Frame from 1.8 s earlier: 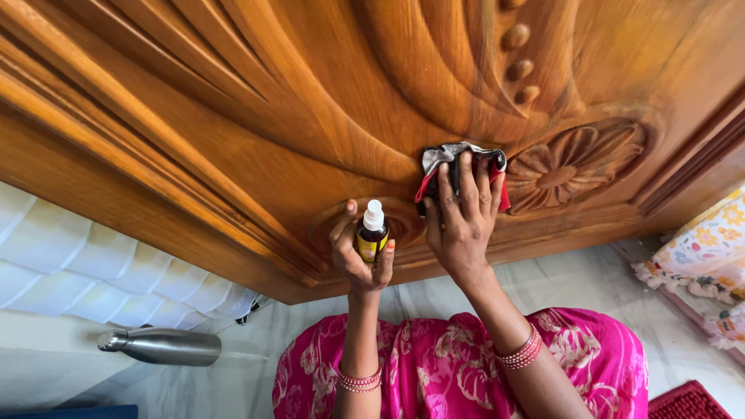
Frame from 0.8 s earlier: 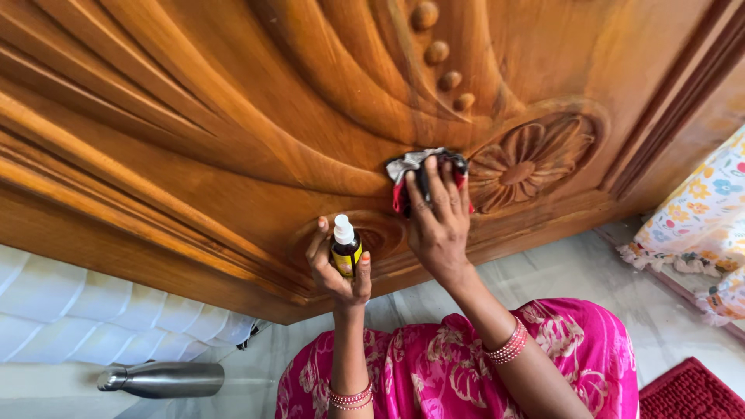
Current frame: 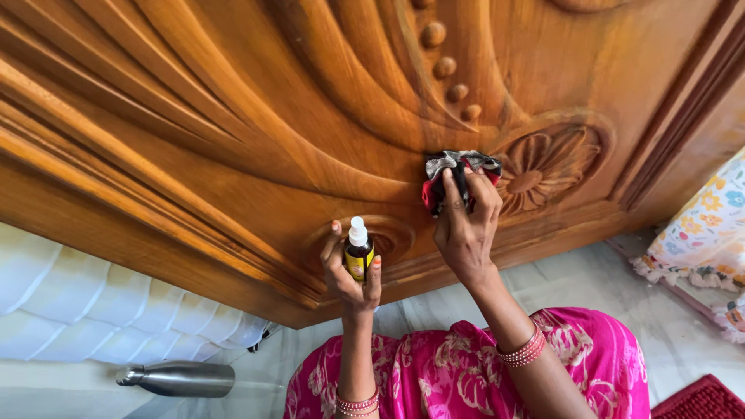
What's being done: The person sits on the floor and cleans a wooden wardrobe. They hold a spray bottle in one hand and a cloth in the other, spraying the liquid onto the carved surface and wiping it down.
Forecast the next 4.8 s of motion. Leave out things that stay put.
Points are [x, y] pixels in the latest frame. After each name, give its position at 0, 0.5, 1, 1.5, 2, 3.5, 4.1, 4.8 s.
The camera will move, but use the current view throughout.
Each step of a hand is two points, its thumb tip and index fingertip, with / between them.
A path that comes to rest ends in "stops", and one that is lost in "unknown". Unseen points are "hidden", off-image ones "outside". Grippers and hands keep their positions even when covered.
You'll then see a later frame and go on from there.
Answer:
small dark spray bottle with yellow label and white nozzle: [359, 251] [361, 243] [364, 272] [381, 269] [376, 271] [381, 277] [384, 281] [399, 291]
red, black and white cloth: [460, 177] [441, 185] [453, 175] [423, 199] [416, 208] [415, 226] [424, 230] [432, 225]
left hand: [379, 260]/[344, 239] [381, 246]/[339, 230] [374, 283]/[358, 267] [387, 280]/[384, 265] [392, 277]/[377, 269] [400, 282]/[376, 277] [403, 287]/[379, 279] [419, 295]/[359, 272]
right hand: [453, 201]/[446, 174] [439, 214]/[423, 189] [448, 197]/[438, 179] [423, 222]/[407, 205] [422, 227]/[410, 213] [414, 238]/[411, 221] [423, 244]/[420, 225] [433, 231]/[433, 213]

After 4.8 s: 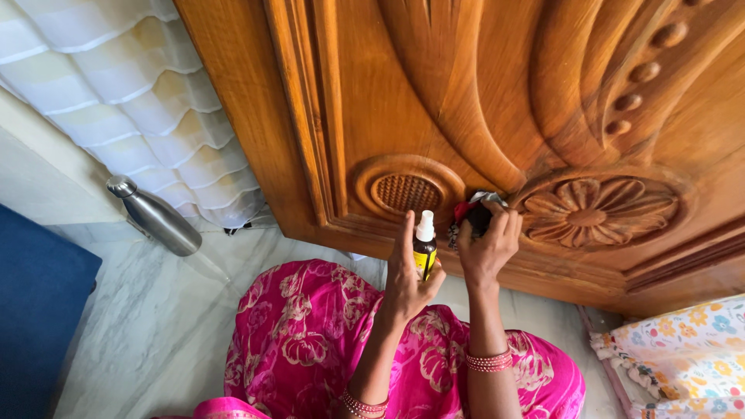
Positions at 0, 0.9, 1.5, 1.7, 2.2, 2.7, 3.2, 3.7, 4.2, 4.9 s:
small dark spray bottle with yellow label and white nozzle: [425, 248] [409, 242] stops
red, black and white cloth: [478, 213] [480, 212] [469, 219] [470, 217] [511, 213] [511, 209] [483, 201] [471, 213] [465, 218] [465, 217]
left hand: [435, 262]/[404, 212] [416, 258]/[400, 205] [423, 263]/[411, 207] stops
right hand: [474, 219]/[488, 203] [478, 218]/[487, 197] [471, 220]/[474, 205] [471, 222]/[474, 202] [521, 216]/[526, 207] [515, 212]/[524, 197] [483, 213]/[493, 191] [471, 223]/[472, 205] [469, 227]/[468, 212] [468, 226]/[470, 212]

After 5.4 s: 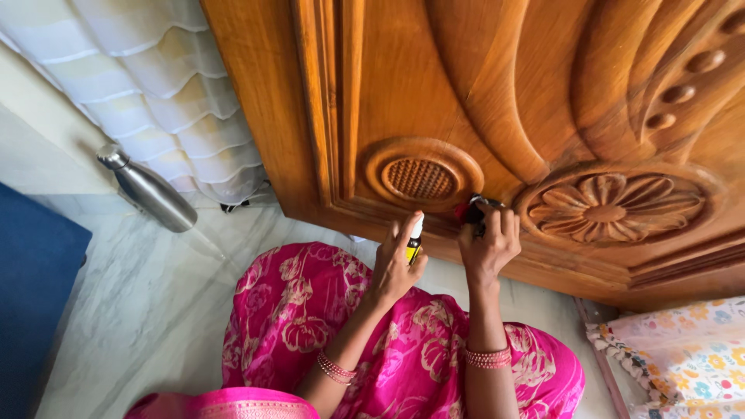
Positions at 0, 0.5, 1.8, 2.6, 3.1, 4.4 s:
small dark spray bottle with yellow label and white nozzle: [413, 242] [392, 242] [375, 241] [346, 240] [346, 239] [340, 240]
red, black and white cloth: [478, 212] [466, 235] [477, 241] [371, 220] [393, 223] [386, 223]
left hand: [419, 252]/[414, 211] [398, 250]/[394, 215] [384, 244]/[369, 214] [357, 246]/[340, 213] [356, 245]/[337, 216] [352, 242]/[330, 216]
right hand: [477, 221]/[482, 205] [470, 241]/[475, 226] [486, 235]/[494, 240] [372, 249]/[365, 221] [397, 233]/[395, 223] [385, 235]/[384, 221]

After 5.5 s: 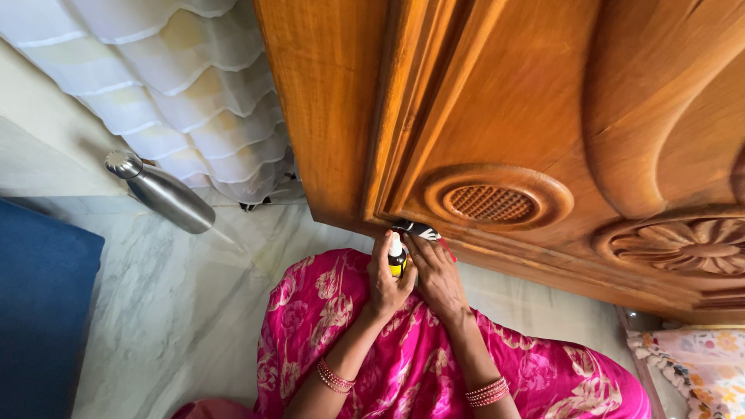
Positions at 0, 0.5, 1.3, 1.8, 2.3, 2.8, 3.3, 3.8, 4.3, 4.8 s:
small dark spray bottle with yellow label and white nozzle: [397, 257] [377, 246] [377, 244] [369, 239] [377, 241] stops
red, black and white cloth: [424, 234] [440, 239] [405, 230] [438, 237] [411, 219] [406, 232] [402, 227] [406, 234] [438, 238] [439, 239]
left hand: [409, 258]/[387, 232] [389, 247]/[363, 220] [386, 247]/[370, 215] [377, 245]/[364, 210] [386, 248]/[373, 213] [385, 249]/[370, 214] stops
right hand: [419, 264]/[408, 236] [459, 255]/[458, 236] [409, 246]/[410, 231] [447, 244]/[460, 232] [410, 244]/[419, 222] [424, 240]/[412, 231] [414, 244]/[414, 226] [421, 243]/[412, 230] [448, 251]/[458, 235] [452, 258]/[452, 237]

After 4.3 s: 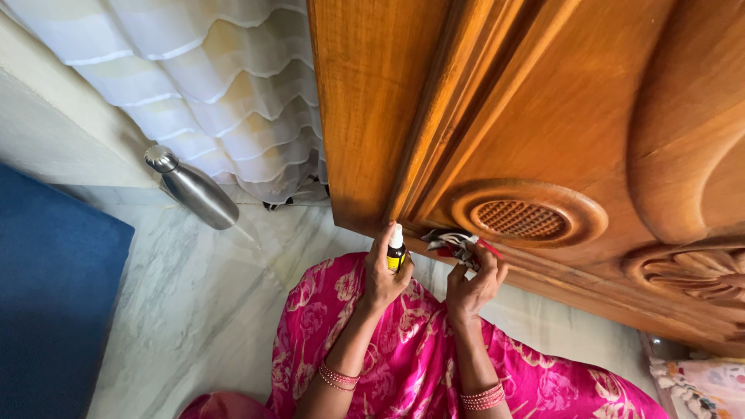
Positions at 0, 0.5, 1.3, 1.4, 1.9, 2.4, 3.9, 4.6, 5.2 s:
red, black and white cloth: [460, 247] [461, 248] [438, 235] [440, 236] [448, 244] [428, 234] [437, 240] [454, 249] [440, 243]
right hand: [469, 260]/[481, 245] [472, 269]/[474, 247] [435, 254]/[428, 231] [441, 253]/[435, 231] [448, 262]/[451, 238] [413, 266]/[409, 235] [436, 257]/[429, 239] [458, 259]/[459, 244] [435, 256]/[435, 241]

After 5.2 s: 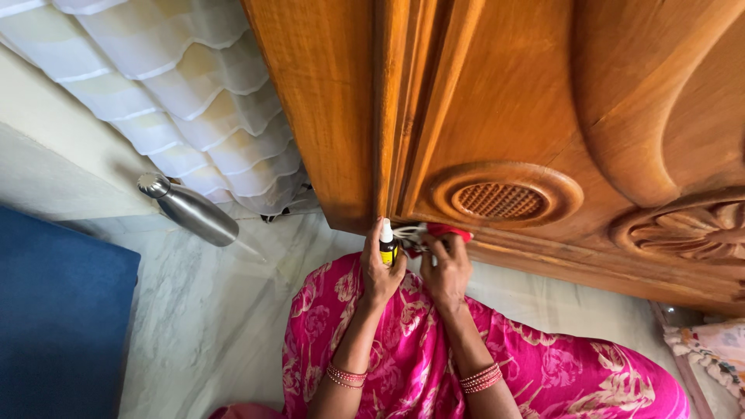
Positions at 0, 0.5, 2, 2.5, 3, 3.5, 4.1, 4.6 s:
red, black and white cloth: [430, 236] [445, 239] [424, 232] [442, 238] [422, 231] [441, 234] [422, 230] [445, 240]
right hand: [427, 249]/[425, 234] [445, 249]/[445, 234] [423, 251]/[417, 234] [447, 249]/[447, 233] [416, 250]/[413, 231] [451, 241]/[455, 229] [420, 250]/[410, 228] [449, 249]/[449, 234]

